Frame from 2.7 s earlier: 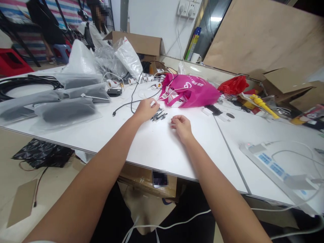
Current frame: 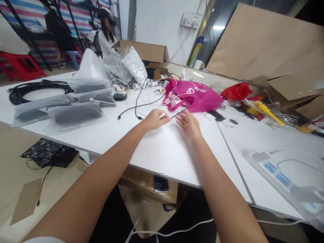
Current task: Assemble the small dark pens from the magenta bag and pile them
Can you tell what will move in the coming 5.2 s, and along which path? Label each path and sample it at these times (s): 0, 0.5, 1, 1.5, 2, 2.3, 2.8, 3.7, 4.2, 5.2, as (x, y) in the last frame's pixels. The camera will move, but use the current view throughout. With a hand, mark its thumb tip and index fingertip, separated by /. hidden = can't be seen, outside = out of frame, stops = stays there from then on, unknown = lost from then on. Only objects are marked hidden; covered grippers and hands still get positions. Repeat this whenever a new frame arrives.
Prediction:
thin dark pen: (175, 115) (176, 120) (179, 122) (184, 119) (184, 120) (178, 121) (179, 119) (179, 121) (177, 119) (174, 115)
left hand: (171, 120)/(166, 122) (173, 124)/(169, 125) (175, 127)/(172, 128) (178, 121)/(173, 129) (177, 124)/(173, 131) (177, 122)/(173, 129) (180, 119)/(178, 126) (182, 119)/(177, 126) (178, 122)/(176, 127) (173, 117)/(168, 123)
right hand: (183, 107)/(182, 111) (182, 114)/(182, 115) (184, 110)/(183, 116) (192, 109)/(190, 117) (192, 107)/(190, 117) (177, 115)/(177, 118) (178, 115)/(178, 118) (178, 115)/(180, 120) (175, 116)/(181, 123) (176, 118)/(178, 118)

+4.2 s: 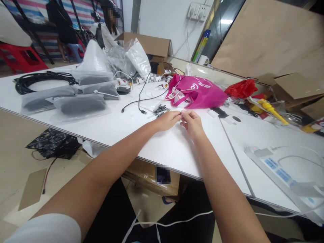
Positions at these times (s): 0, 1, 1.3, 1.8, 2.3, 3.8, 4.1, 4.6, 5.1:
thin dark pen: (181, 113) (178, 109) (155, 95) (155, 96) (156, 97) (144, 93) (140, 91) (140, 91) (156, 95)
left hand: (181, 116)/(180, 121) (177, 111)/(172, 117) (154, 98)/(153, 103) (155, 98)/(155, 102) (156, 99)/(156, 104) (146, 90)/(146, 94) (142, 91)/(143, 94) (142, 91)/(142, 94) (157, 96)/(157, 100)
right hand: (180, 109)/(184, 117) (180, 111)/(182, 112) (174, 119)/(174, 116) (159, 120)/(164, 110) (157, 118)/(162, 112) (158, 115)/(165, 109) (157, 116)/(162, 108) (151, 112)/(154, 106) (163, 102)/(169, 104)

